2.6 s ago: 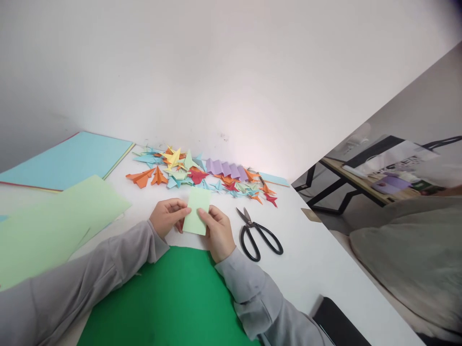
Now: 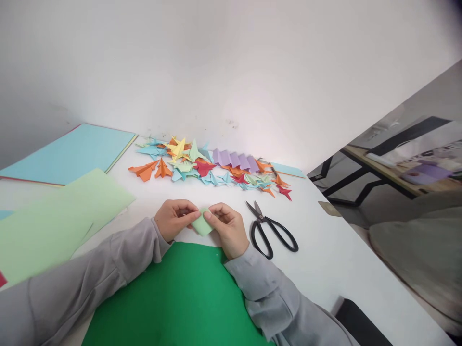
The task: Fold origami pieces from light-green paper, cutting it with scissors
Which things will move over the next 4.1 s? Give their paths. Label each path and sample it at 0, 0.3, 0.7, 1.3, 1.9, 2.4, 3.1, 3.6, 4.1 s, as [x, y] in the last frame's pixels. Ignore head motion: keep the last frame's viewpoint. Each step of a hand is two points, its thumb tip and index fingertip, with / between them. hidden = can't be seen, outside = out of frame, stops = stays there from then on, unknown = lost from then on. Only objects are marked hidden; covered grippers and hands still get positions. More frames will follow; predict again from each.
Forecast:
small light-green paper piece: [202, 223] [200, 229] [200, 229] [200, 229] [200, 228] [199, 233] [201, 225] stops
left hand: [203, 213]/[200, 216] [203, 216]/[200, 219] [203, 216]/[199, 220] [202, 216]/[199, 220] [203, 217]/[199, 219] [206, 223]/[196, 225] [204, 215]/[198, 217] [201, 212]/[197, 219] [201, 213]/[201, 219]

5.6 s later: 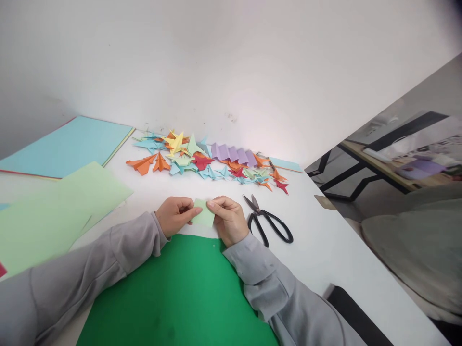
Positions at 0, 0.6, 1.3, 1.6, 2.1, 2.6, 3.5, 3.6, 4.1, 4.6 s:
small light-green paper piece: [204, 214] [205, 209] [200, 220] [200, 219] [197, 229] [202, 225] [192, 223] [191, 223] [189, 216] [200, 227]
left hand: [202, 210]/[188, 218] [201, 206]/[189, 223] [205, 217]/[195, 222] [204, 206]/[198, 220] [201, 214]/[183, 222] [192, 216]/[187, 224] [199, 209]/[197, 213] [198, 209]/[196, 213] [195, 204]/[192, 208] [200, 214]/[195, 220]
right hand: [208, 203]/[213, 205] [211, 199]/[216, 203] [201, 204]/[204, 213] [202, 204]/[205, 211] [198, 208]/[201, 217] [205, 202]/[209, 210] [198, 212]/[200, 217] [198, 214]/[200, 217] [202, 213]/[199, 212] [199, 211]/[201, 216]

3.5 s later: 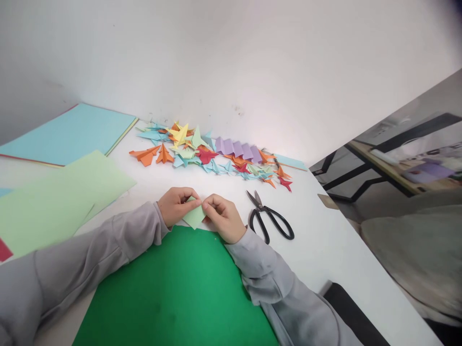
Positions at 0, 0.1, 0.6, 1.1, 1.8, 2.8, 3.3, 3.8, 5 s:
small light-green paper piece: [194, 215] [194, 215] [191, 208] [202, 219] [201, 219] [204, 218] [205, 215] [207, 212] [202, 218]
left hand: [202, 201]/[199, 206] [201, 201]/[198, 206] [198, 196]/[194, 200] [203, 206]/[197, 213] [197, 207]/[192, 215] [203, 204]/[190, 210] [203, 202]/[187, 211] [205, 199]/[191, 210] [205, 204]/[200, 209]
right hand: [201, 205]/[203, 209] [200, 206]/[203, 209] [205, 206]/[202, 204] [202, 203]/[203, 208] [203, 200]/[207, 208] [203, 200]/[210, 211] [205, 197]/[212, 211] [210, 193]/[216, 209] [204, 201]/[208, 208]

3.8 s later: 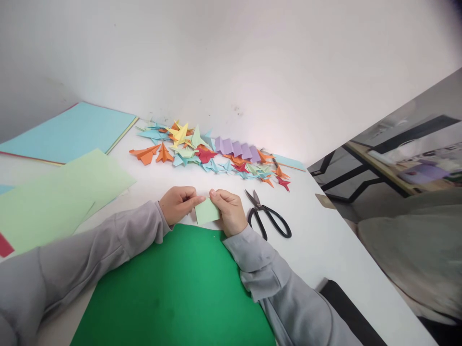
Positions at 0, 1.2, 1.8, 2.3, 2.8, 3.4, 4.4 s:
left hand: [205, 197]/[191, 208] [204, 202]/[200, 208] [201, 201]/[198, 205] [198, 201]/[197, 203] [195, 201]/[197, 202] [204, 203]/[199, 208] [204, 199]/[197, 206]
right hand: [209, 192]/[215, 207] [204, 199]/[207, 207] [208, 194]/[210, 201] [211, 192]/[213, 199] [212, 191]/[213, 198] [207, 195]/[209, 202] [205, 195]/[213, 212]

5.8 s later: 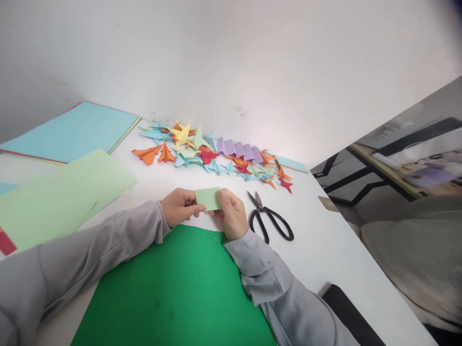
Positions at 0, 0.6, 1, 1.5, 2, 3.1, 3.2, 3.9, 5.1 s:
small light-green paper piece: [209, 199] [203, 207] [202, 215] [205, 212] [207, 210] [206, 192] stops
left hand: [205, 209]/[202, 212] [204, 195]/[198, 209] [205, 204]/[197, 215] [198, 204]/[199, 212] [197, 201]/[197, 210] [204, 198]/[207, 193] [204, 198]/[206, 192] [205, 207]/[204, 191] [204, 196]/[202, 188]
right hand: [219, 191]/[214, 203] [208, 196]/[208, 207] [205, 199]/[206, 208] [207, 196]/[209, 205] [212, 192]/[220, 207] [220, 188]/[215, 200] [221, 187]/[215, 200] [217, 190]/[214, 202] [212, 195]/[211, 196]

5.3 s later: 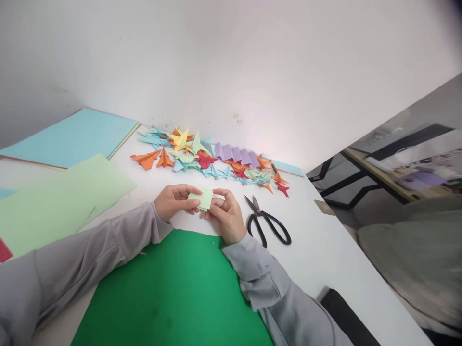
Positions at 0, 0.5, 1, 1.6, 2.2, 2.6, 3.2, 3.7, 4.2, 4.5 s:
small light-green paper piece: [202, 199] [200, 201] [200, 195] [206, 204] [203, 226] [199, 193] [201, 195] [199, 192] stops
left hand: [203, 204]/[202, 195] [200, 192]/[201, 190] [198, 187]/[195, 196] [199, 212]/[196, 209] [207, 216]/[191, 209] [196, 194]/[192, 188] [199, 203]/[198, 194] [206, 210]/[203, 203] [204, 207]/[202, 205] [203, 205]/[199, 205]
right hand: [207, 204]/[214, 194] [204, 206]/[210, 193] [208, 205]/[213, 192] [219, 194]/[224, 190] [210, 199]/[211, 195] [203, 212]/[211, 184] [196, 211]/[201, 207] [205, 204]/[205, 208] [205, 205]/[205, 206] [206, 201]/[208, 207]

